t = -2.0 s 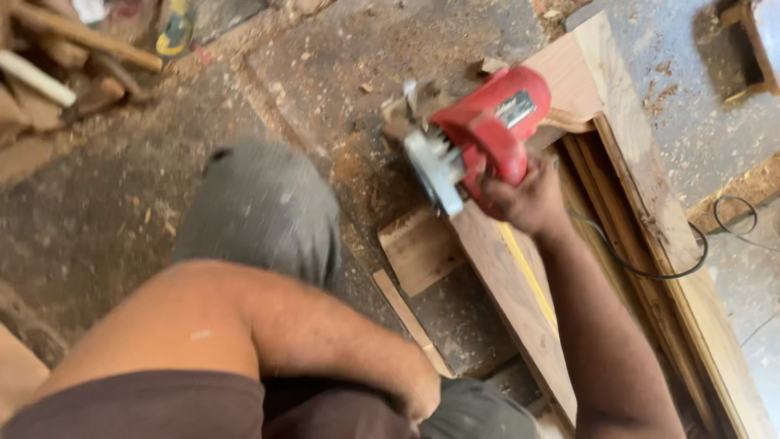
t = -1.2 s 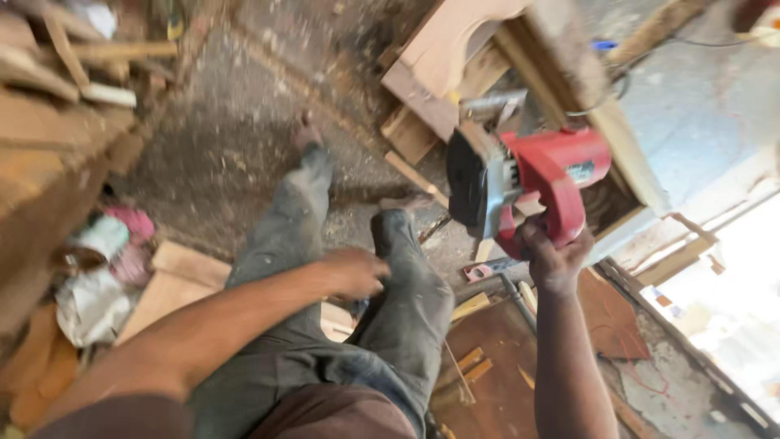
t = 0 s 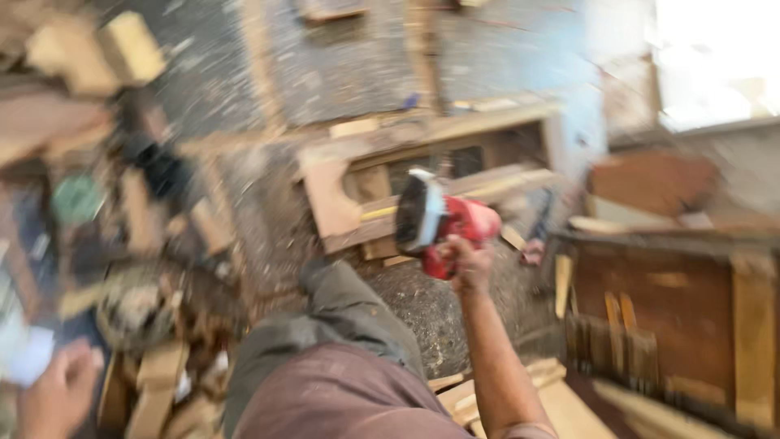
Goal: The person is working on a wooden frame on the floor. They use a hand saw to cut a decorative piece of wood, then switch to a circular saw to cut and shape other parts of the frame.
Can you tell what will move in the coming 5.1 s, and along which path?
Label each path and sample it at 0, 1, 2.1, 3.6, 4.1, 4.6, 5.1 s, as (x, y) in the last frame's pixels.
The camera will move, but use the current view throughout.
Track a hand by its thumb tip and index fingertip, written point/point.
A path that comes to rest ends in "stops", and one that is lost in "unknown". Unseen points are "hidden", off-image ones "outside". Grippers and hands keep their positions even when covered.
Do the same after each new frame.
red circular saw: (444, 223) (379, 229) (303, 239) (512, 155) (526, 125) (534, 135) (539, 133)
left hand: (103, 347)/(88, 337) (65, 140)/(65, 132) outside (427, 150)/(445, 177) (434, 160)/(444, 176) (429, 161)/(443, 180) (428, 154)/(444, 177)
right hand: (451, 236)/(458, 230) (382, 269)/(385, 265) (283, 270)/(282, 264) (496, 154)/(500, 159) (530, 132)/(533, 133) (539, 142)/(543, 142) (543, 141)/(548, 140)

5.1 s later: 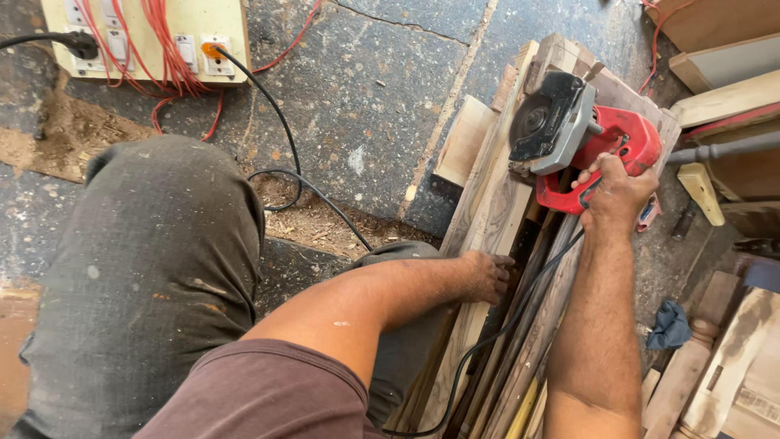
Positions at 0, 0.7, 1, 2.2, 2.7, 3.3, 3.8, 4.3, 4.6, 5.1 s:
red circular saw: (579, 138) (585, 117) (589, 101) (550, 149) (550, 181) (477, 292) (449, 260) (474, 229) (425, 200) (367, 204)
left hand: (442, 306)/(489, 305) (447, 306)/(490, 308) (461, 300)/(489, 306) unknown
right hand: (604, 155)/(613, 145) (612, 129)/(619, 121) (616, 111)/(621, 103) (557, 148)/(569, 141) (562, 201)/(571, 189) (483, 358)/(495, 332) (449, 329)/(466, 291) (451, 250)/(459, 258) (381, 207)/(418, 243) (305, 197)/(341, 236)

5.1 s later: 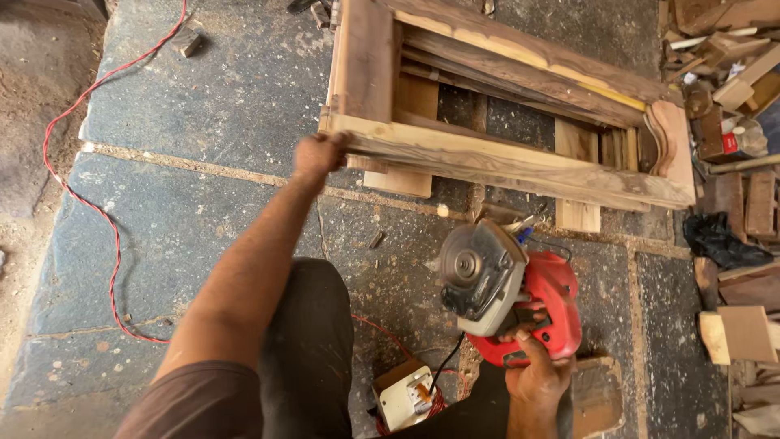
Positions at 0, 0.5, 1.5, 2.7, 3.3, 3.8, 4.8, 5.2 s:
red circular saw: (508, 290) (522, 190) (361, 36) (356, 35) (378, 5) outside outside outside
left hand: (345, 134)/(342, 145) (223, 239)/(212, 222) (217, 224)/(211, 223) (328, 118)/(310, 119) (357, 106)/(336, 109) (356, 105)/(332, 98) (355, 113)/(331, 104) (353, 114)/(330, 106)
right hand: (524, 336)/(541, 309) (551, 236)/(572, 205) (378, 24)/(384, 28) (348, 5)/(361, 25) outside outside outside outside

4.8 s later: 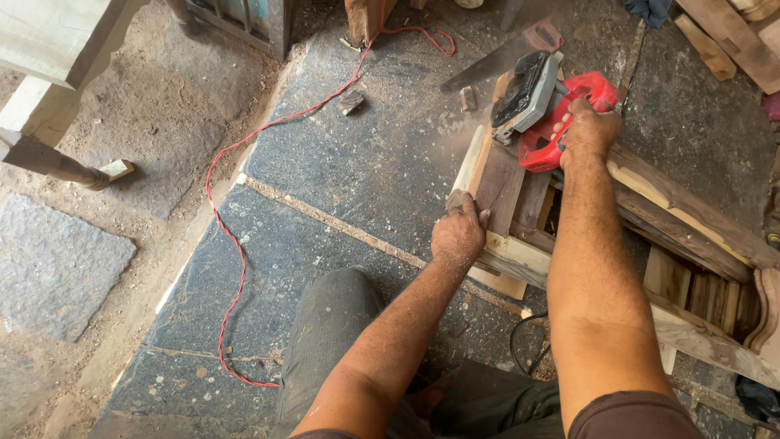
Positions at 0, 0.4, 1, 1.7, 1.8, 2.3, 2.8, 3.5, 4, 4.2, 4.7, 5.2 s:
red circular saw: (548, 107) (550, 94) (565, 96) (514, 307) (503, 303) (511, 302) (513, 300) (500, 299) (507, 296) (504, 294) (501, 295) (506, 287)
left hand: (487, 213)/(460, 193) (485, 215)/(459, 194) (346, 219)/(341, 212) (365, 164)/(361, 159) (410, 147)/(402, 138) (500, 151)/(486, 149) (495, 156)/(484, 163) (484, 168)/(477, 173) (488, 160)/(489, 159) (493, 158)/(487, 162) (493, 162)/(484, 172) (493, 159)/(486, 160)
right hand: (573, 100)/(576, 104) (573, 85)/(579, 86) (582, 104)/(592, 92) (545, 318)/(551, 302) (535, 311)/(538, 299) (548, 322)/(549, 317) (547, 321)/(549, 315) (524, 329)/(540, 305) (532, 319)/(532, 315) (534, 323)/(536, 316) (528, 323)/(536, 295) (531, 315)/(540, 283)

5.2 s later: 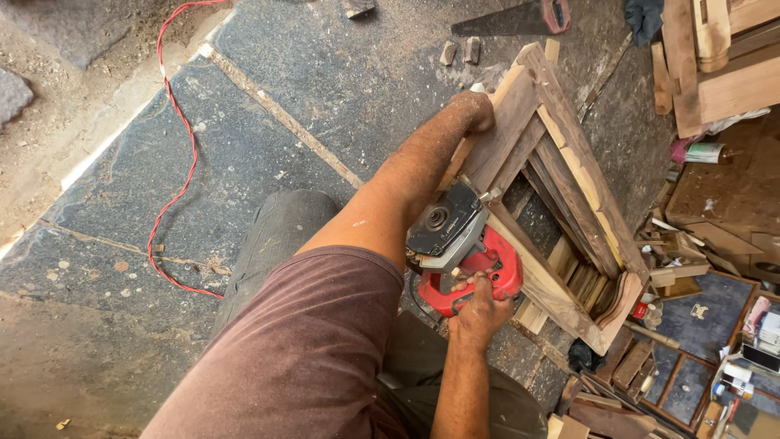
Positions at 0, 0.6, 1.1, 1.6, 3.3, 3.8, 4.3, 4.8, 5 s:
red circular saw: (463, 246) (466, 240) (470, 235) (472, 225) hidden (513, 164) (467, 157) (462, 181) (455, 189)
left hand: (485, 122)/(476, 121) (481, 122)/(476, 120) (488, 127)/(479, 123) (495, 130)/(483, 126) (263, 208)/(275, 150) (246, 192)/(245, 168) (254, 294)/(226, 261) (170, 132)/(128, 120) (326, 29)/(299, 18)
right hand: (478, 275)/(493, 250) (486, 265)/(497, 243) (490, 259)/(499, 241) (492, 252)/(502, 231) unknown

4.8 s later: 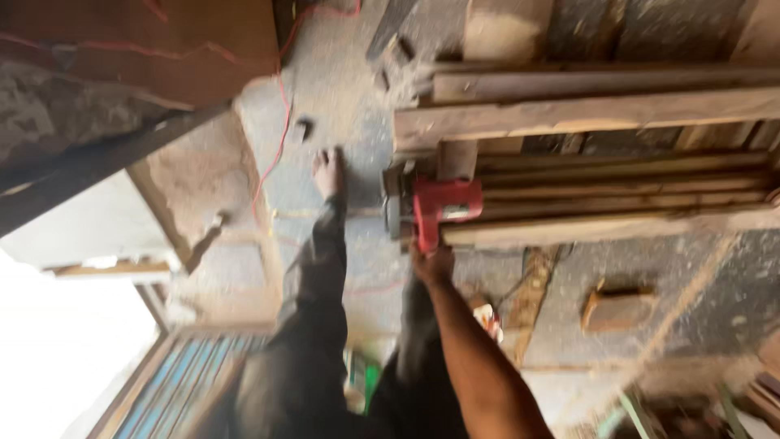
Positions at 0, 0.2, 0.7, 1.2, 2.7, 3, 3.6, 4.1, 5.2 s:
red circular saw: (429, 205) (430, 210) (442, 242) (482, 328) (408, 143) (399, 142) (398, 136) (400, 133) (410, 138)
left hand: (268, 308)/(261, 302) (278, 223)/(270, 215) (393, 114)/(383, 93) (394, 89)/(381, 73) (371, 181)/(397, 163) (363, 182)/(383, 168) (360, 163)/(381, 159) (387, 153)/(406, 144) (370, 166)/(391, 163)
right hand: (410, 237)/(428, 215) (414, 243)/(430, 224) (437, 286)/(444, 275) (476, 370)/(490, 357) (398, 172)/(396, 171) (382, 165)/(379, 167) (382, 155)/(385, 158) (382, 155)/(389, 158) (387, 161)/(392, 165)

